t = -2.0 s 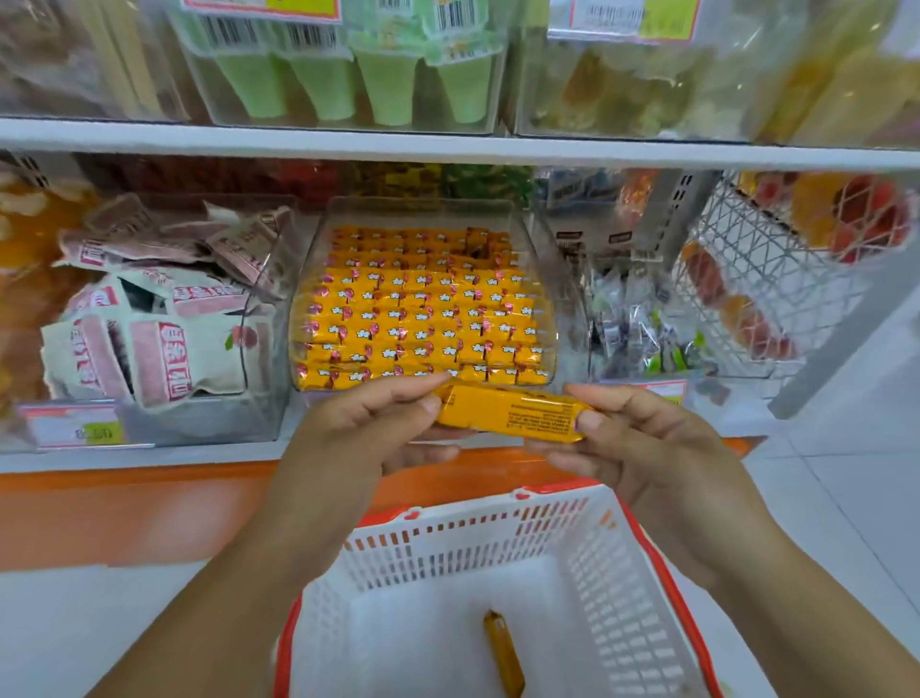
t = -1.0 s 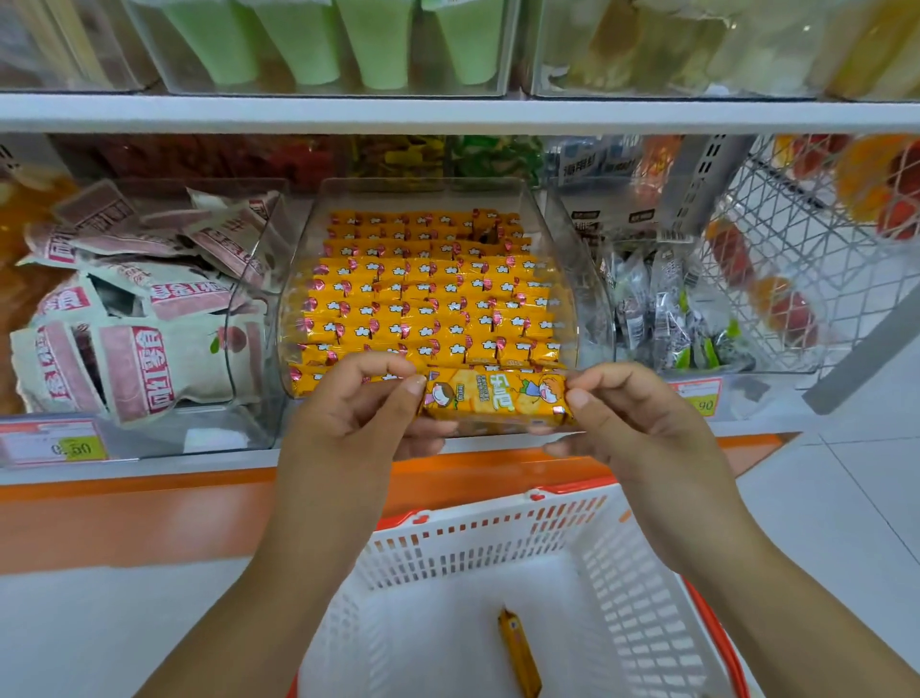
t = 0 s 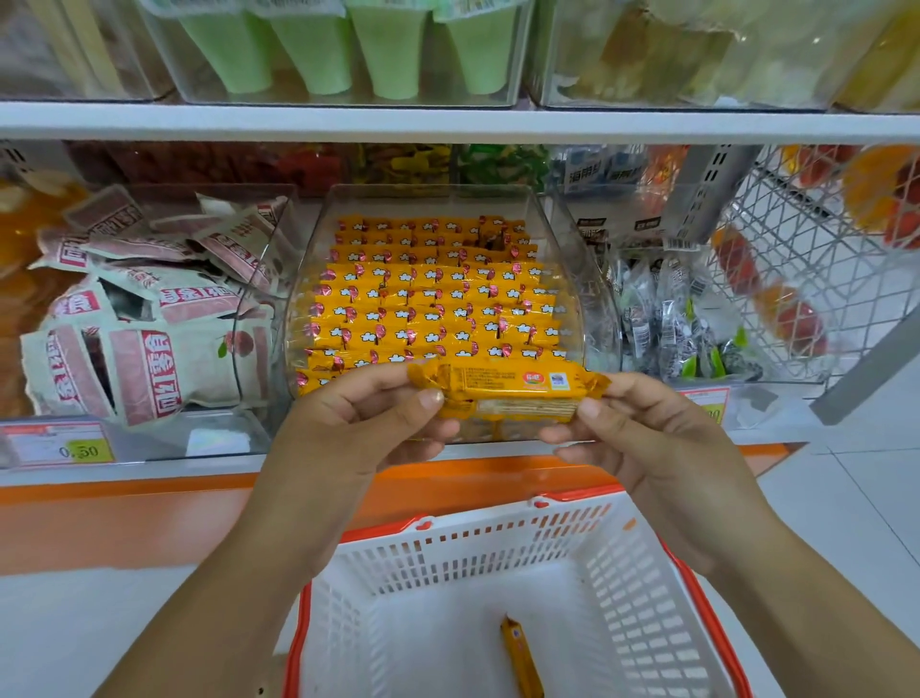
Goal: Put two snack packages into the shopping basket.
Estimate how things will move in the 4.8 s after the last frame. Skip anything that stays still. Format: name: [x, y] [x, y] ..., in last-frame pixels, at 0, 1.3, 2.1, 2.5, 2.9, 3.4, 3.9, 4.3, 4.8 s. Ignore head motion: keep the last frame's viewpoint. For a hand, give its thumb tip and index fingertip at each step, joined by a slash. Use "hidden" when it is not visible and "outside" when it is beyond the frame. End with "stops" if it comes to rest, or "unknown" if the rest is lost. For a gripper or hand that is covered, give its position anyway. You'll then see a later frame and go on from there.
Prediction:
orange snack package: [510, 390] [499, 393] [526, 244] [503, 212] [490, 239] hidden hidden hidden hidden
orange snack package: hidden hidden hidden hidden hidden hidden [467, 218] [495, 302] [508, 455]
left hand: [431, 402]/[441, 374] [424, 386]/[435, 343] [467, 288]/[451, 238] [489, 273]/[473, 233] [481, 272]/[469, 241] [481, 272]/[468, 239] [478, 272]/[463, 237] [449, 321]/[446, 275] [427, 469]/[443, 412]
right hand: [589, 416]/[571, 391] [573, 421]/[558, 384] [546, 254]/[555, 221] [510, 209]/[503, 179] [489, 239]/[486, 245] [455, 230]/[457, 231] [485, 199]/[482, 202] [565, 296]/[569, 305] [602, 481]/[580, 436]

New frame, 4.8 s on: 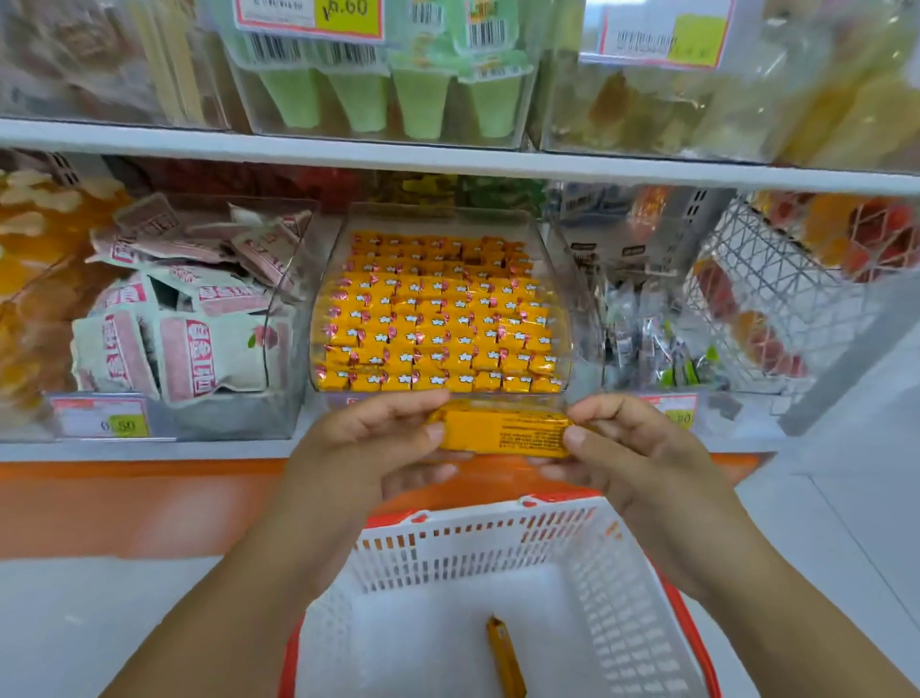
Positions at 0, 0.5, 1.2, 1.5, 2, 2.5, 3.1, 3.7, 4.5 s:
orange snack package: [503, 430] [504, 392] [497, 387] [495, 387] [492, 385] [491, 390] [495, 387] [500, 386] [480, 240]
left hand: [436, 440]/[450, 397] [430, 412]/[454, 369] [424, 380]/[441, 369] [436, 396]/[442, 368] [425, 401]/[439, 362] [422, 379]/[428, 387] [433, 394]/[442, 370] [433, 371]/[448, 363] [442, 279]/[433, 257]
right hand: [576, 442]/[563, 418] [576, 405]/[555, 383] [563, 381]/[557, 383] [551, 404]/[546, 380] [567, 412]/[540, 374] [562, 399]/[560, 398] [554, 400]/[546, 378] [538, 381]/[540, 380] [480, 244]/[475, 224]

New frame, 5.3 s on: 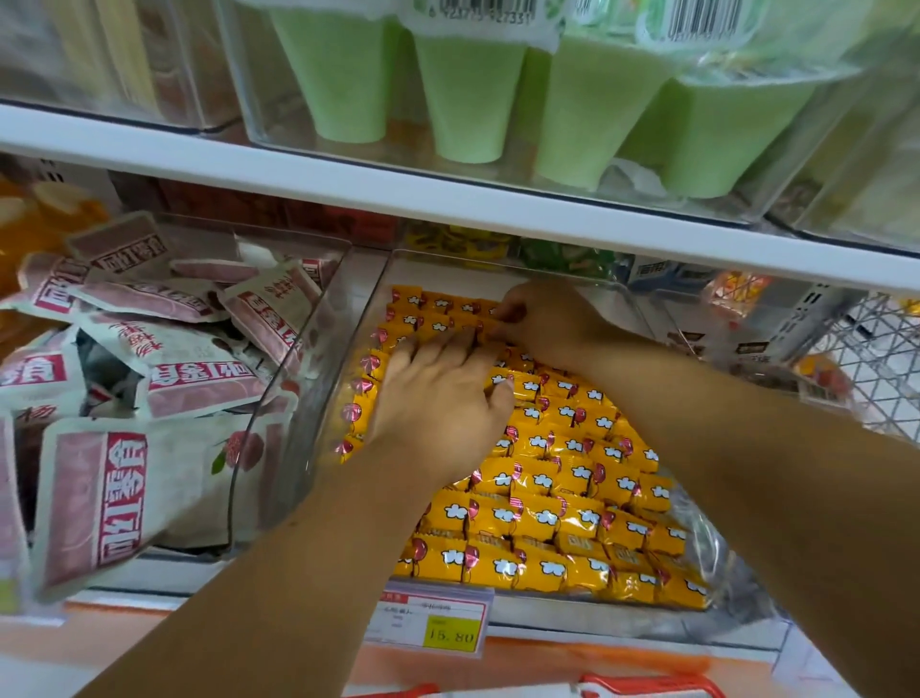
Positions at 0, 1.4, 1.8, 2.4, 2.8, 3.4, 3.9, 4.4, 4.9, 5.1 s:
orange snack package: hidden [680, 656] [662, 653] [687, 668] [674, 656] [659, 662] [664, 658] [646, 635] [663, 640] [660, 548]
left hand: [509, 372]/[499, 336] [502, 619]/[560, 594] [496, 592]/[557, 639] [546, 663]/[559, 591] [519, 648]/[561, 615] [504, 608]/[508, 648] [515, 603]/[541, 562] [494, 594]/[529, 568] [527, 582]/[550, 611] [548, 511]/[554, 545]
right hand: [484, 329]/[490, 331] outside/[749, 607] outside/[791, 687] outside/[786, 635] outside/[767, 659] outside outside/[785, 649] outside/[761, 639] outside/[781, 672] [773, 576]/[742, 541]

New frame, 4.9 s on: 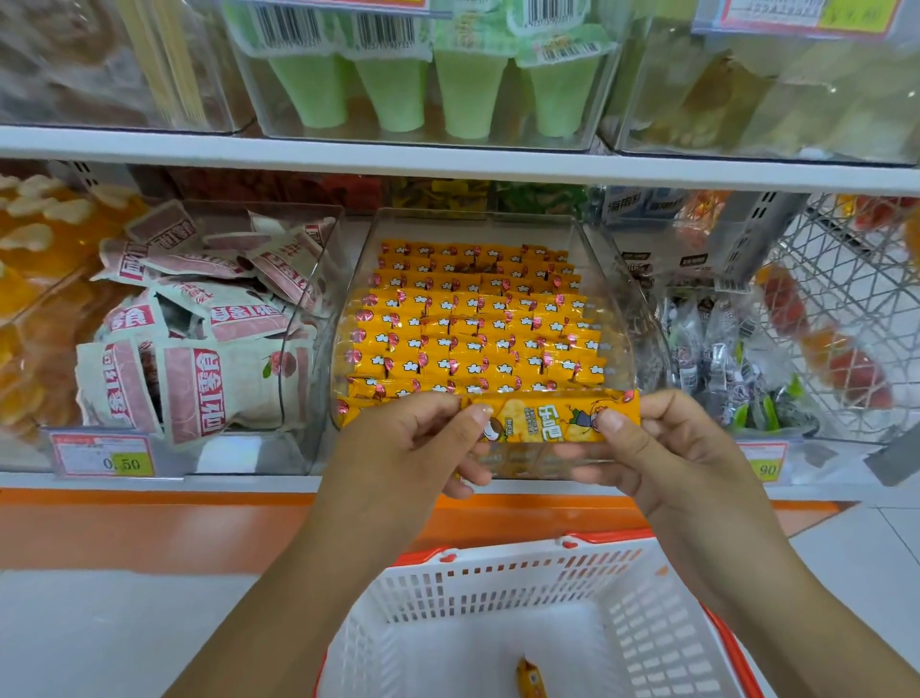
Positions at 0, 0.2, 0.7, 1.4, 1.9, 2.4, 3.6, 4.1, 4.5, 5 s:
orange snack package: [552, 419] [557, 374] [504, 233] hidden hidden hidden hidden hidden hidden hidden
orange snack package: hidden hidden hidden hidden [466, 257] [558, 389] [548, 422] [552, 421] [548, 426] [537, 429]
left hand: [475, 407]/[493, 424] [488, 363]/[496, 389] [471, 292]/[461, 262] [464, 302]/[460, 271] [470, 300]/[432, 266] [509, 390]/[504, 354] [457, 402]/[475, 391] [477, 443]/[481, 396] [451, 434]/[480, 395] [448, 419]/[452, 442]
right hand: [619, 424]/[620, 426] [606, 366]/[612, 366] [511, 230]/[521, 206] [448, 248]/[451, 250] [493, 246]/[495, 247] [651, 408]/[652, 408] [647, 439]/[643, 432] [635, 453]/[620, 410] [650, 445]/[604, 414] [624, 433]/[616, 449]

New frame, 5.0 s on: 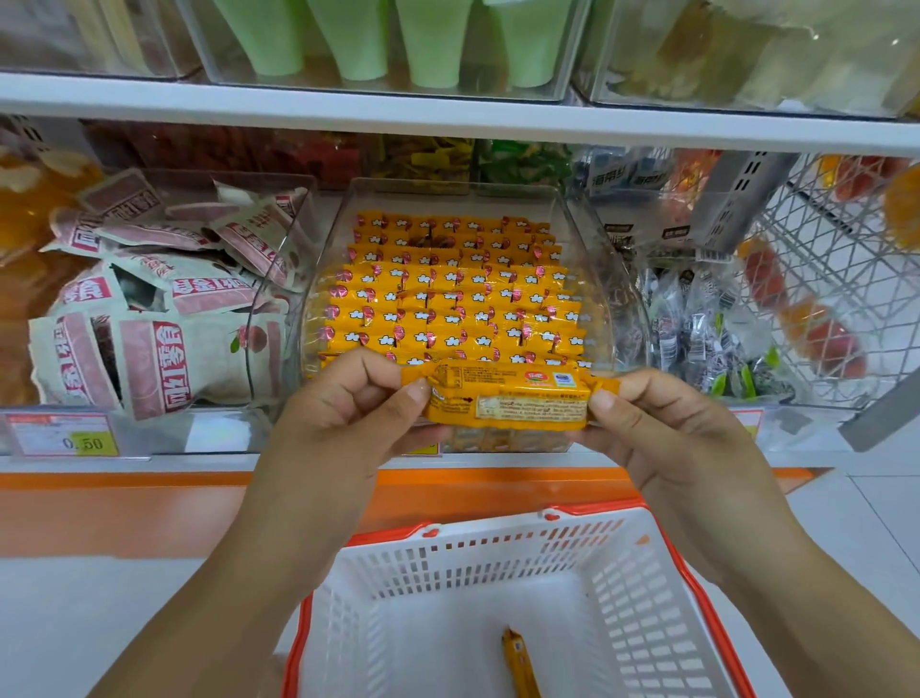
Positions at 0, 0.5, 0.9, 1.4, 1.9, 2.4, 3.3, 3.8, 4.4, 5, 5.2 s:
orange snack package: [510, 396] [518, 389] [510, 394] [510, 357] [451, 208] hidden hidden hidden hidden hidden hidden
orange snack package: hidden hidden hidden hidden hidden hidden [476, 328] [520, 396] [513, 376] stops
left hand: [420, 388]/[423, 410] [444, 402]/[450, 359] [423, 391]/[444, 377] [431, 327]/[446, 332] [432, 338]/[419, 321] [429, 335]/[419, 321] [417, 345]/[426, 288] [427, 395]/[444, 378] [414, 383]/[422, 385] [428, 359]/[434, 327] [425, 377]/[433, 335]
right hand: [597, 396]/[591, 414] [603, 410]/[587, 378] [603, 409]/[583, 383] [563, 350]/[570, 336] [454, 201]/[457, 177] [420, 218]/[423, 226] [555, 327]/[557, 330] [610, 400]/[581, 373] [607, 401]/[605, 390] [603, 393]/[580, 365] [591, 411]/[580, 368]

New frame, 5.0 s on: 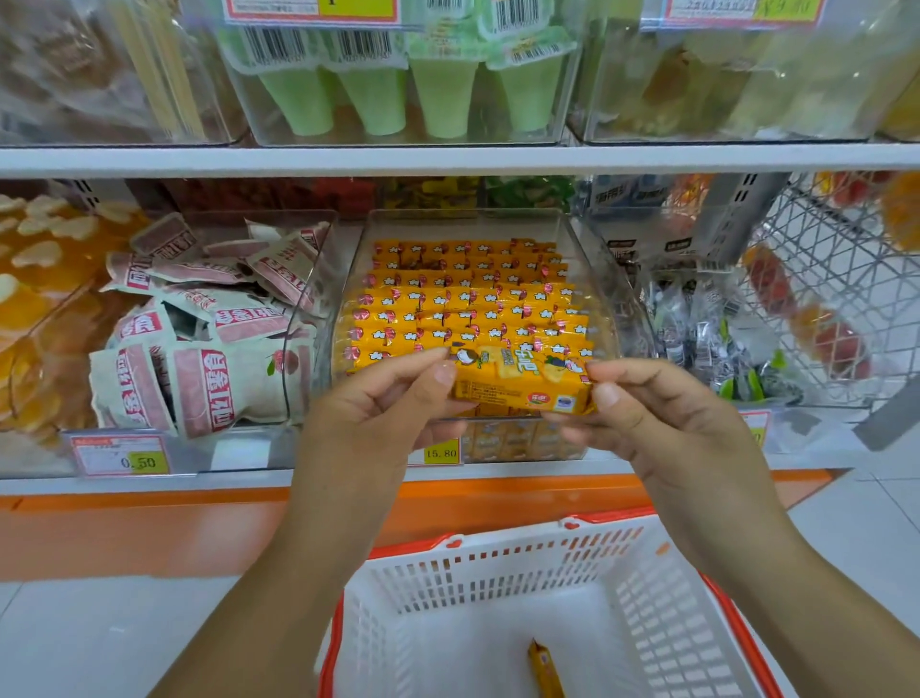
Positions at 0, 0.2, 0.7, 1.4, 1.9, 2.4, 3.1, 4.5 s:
orange snack package: [520, 380] [521, 383] [516, 371] [522, 382] [521, 384] [532, 385] [438, 233] hidden
left hand: [449, 374]/[453, 345] [447, 390]/[452, 352] [434, 387]/[445, 343] [444, 370]/[454, 358] [444, 386]/[460, 368] [464, 353]/[478, 384] [445, 341]/[415, 306] [439, 357]/[435, 304]
right hand: [607, 398]/[586, 374] [597, 414]/[586, 377] [603, 415]/[572, 368] [609, 387]/[600, 374] [608, 400]/[583, 370] [590, 379]/[601, 381] [433, 224]/[439, 210] [556, 341]/[562, 346]

